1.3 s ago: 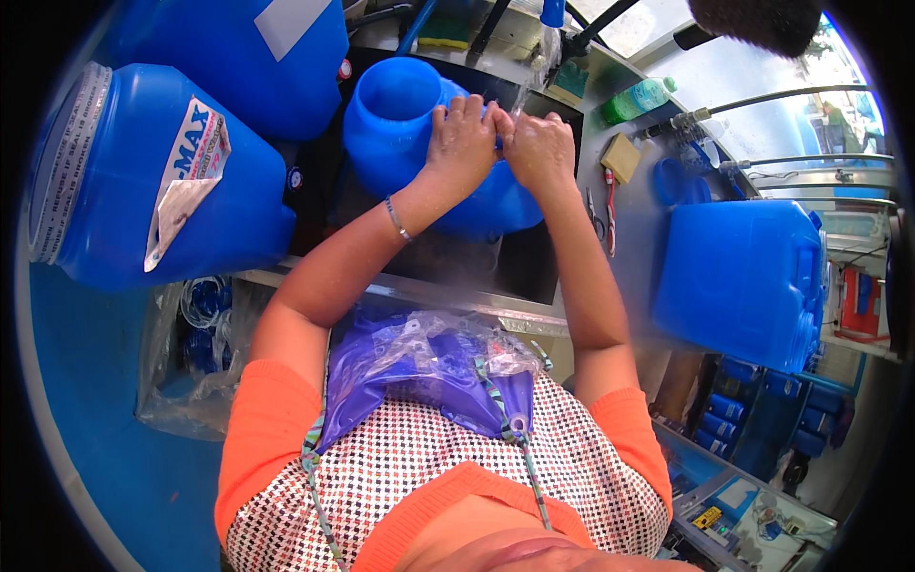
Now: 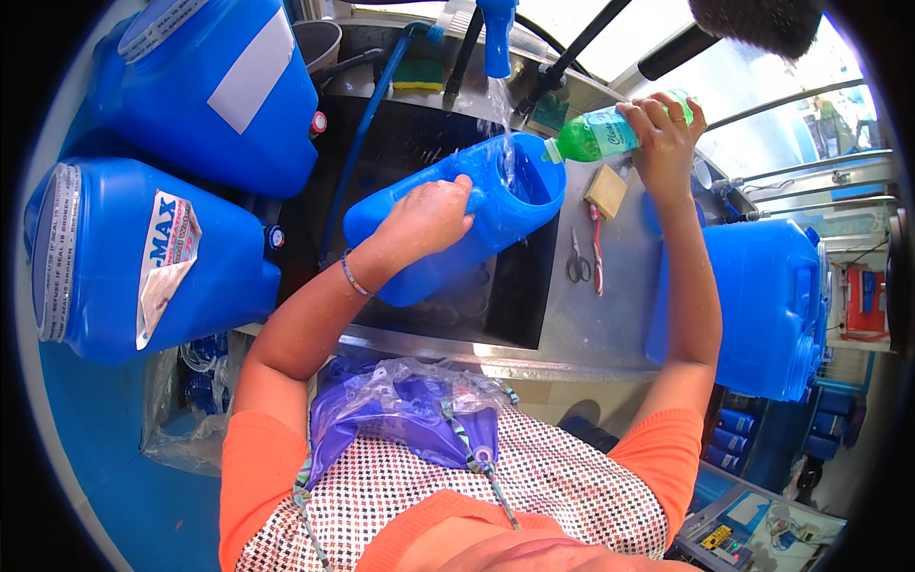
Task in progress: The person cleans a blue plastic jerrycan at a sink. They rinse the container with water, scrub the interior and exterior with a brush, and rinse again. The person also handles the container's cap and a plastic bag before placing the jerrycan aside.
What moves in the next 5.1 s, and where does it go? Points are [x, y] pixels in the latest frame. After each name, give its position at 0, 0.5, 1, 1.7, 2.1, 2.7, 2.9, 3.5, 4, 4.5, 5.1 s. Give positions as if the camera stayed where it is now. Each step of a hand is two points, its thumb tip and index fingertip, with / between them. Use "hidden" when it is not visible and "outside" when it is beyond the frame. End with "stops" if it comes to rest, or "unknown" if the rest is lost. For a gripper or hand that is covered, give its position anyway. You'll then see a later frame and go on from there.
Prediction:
open blue plastic jerrycan: [452, 226] [442, 228] [460, 216] [485, 242] [458, 266] [485, 237] [485, 241] [435, 229] [412, 231] [426, 229] [431, 231]
green liquid soap bottle: [615, 132] [576, 138] [626, 129] stops
long blue pipe-handled brush: [363, 132] [363, 132] [363, 132] [338, 117] [540, 320] [638, 247] [579, 201] [602, 186] [534, 183] [506, 205] [516, 203]
left hand: [467, 217]/[456, 197] [441, 225]/[430, 205] [448, 194]/[443, 183] [357, 139]/[346, 131] [529, 184]/[523, 164] [521, 237]/[515, 240] [530, 234]/[525, 238] [464, 204]/[434, 185] [439, 216]/[405, 196] [456, 225]/[425, 196] [456, 228]/[425, 195]
right hand: [636, 124]/[622, 106] [581, 149]/[593, 128] [543, 164]/[567, 143] [514, 246]/[528, 218] [477, 194]/[499, 157] [555, 176]/[563, 175] [569, 152]/[571, 160] [644, 117]/[629, 133] [551, 109]/[544, 138] [554, 123]/[546, 155] [559, 128]/[557, 168]

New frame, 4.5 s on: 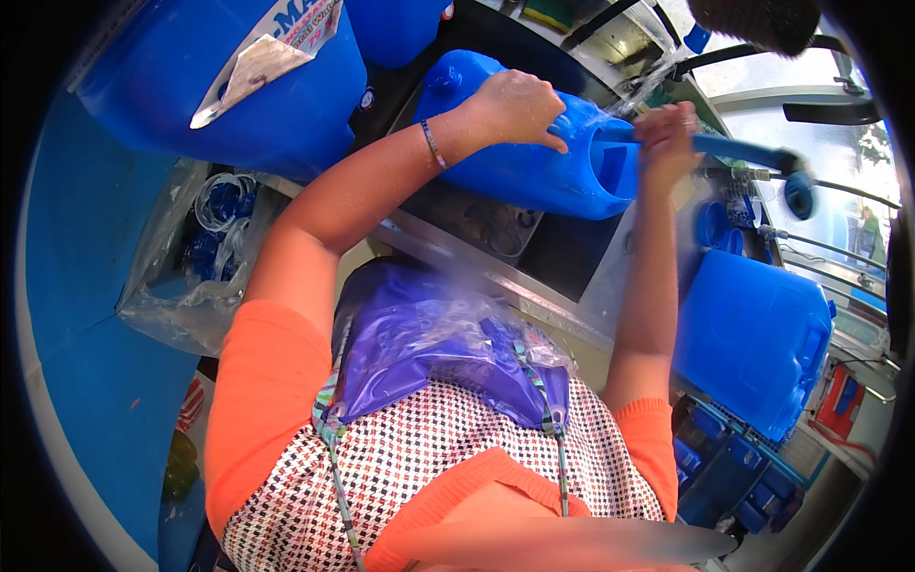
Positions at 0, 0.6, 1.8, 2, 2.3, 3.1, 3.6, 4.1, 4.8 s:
open blue plastic jerrycan: [526, 146] [531, 149] [522, 143] [525, 153] [534, 153] [544, 158] [533, 146] [537, 152] [528, 154]
long blue pipe-handled brush: [689, 143] [704, 145] [734, 160] [748, 164] [727, 155] [695, 142] [749, 185] [721, 167] [687, 183]
left hand: [559, 153]/[535, 115] [558, 155]/[536, 115] [553, 139]/[521, 108] [553, 149]/[522, 113] [558, 152]/[523, 115] [567, 142]/[531, 106] [561, 136]/[525, 100] [566, 154]/[544, 111] [556, 162]/[537, 122]
right hand: [691, 106]/[671, 127] [695, 111]/[678, 142] [658, 97]/[651, 122] [677, 105]/[668, 131] [667, 96]/[659, 117] [650, 80]/[643, 103] [679, 107]/[670, 135] [696, 117]/[686, 141] [733, 154]/[711, 180]

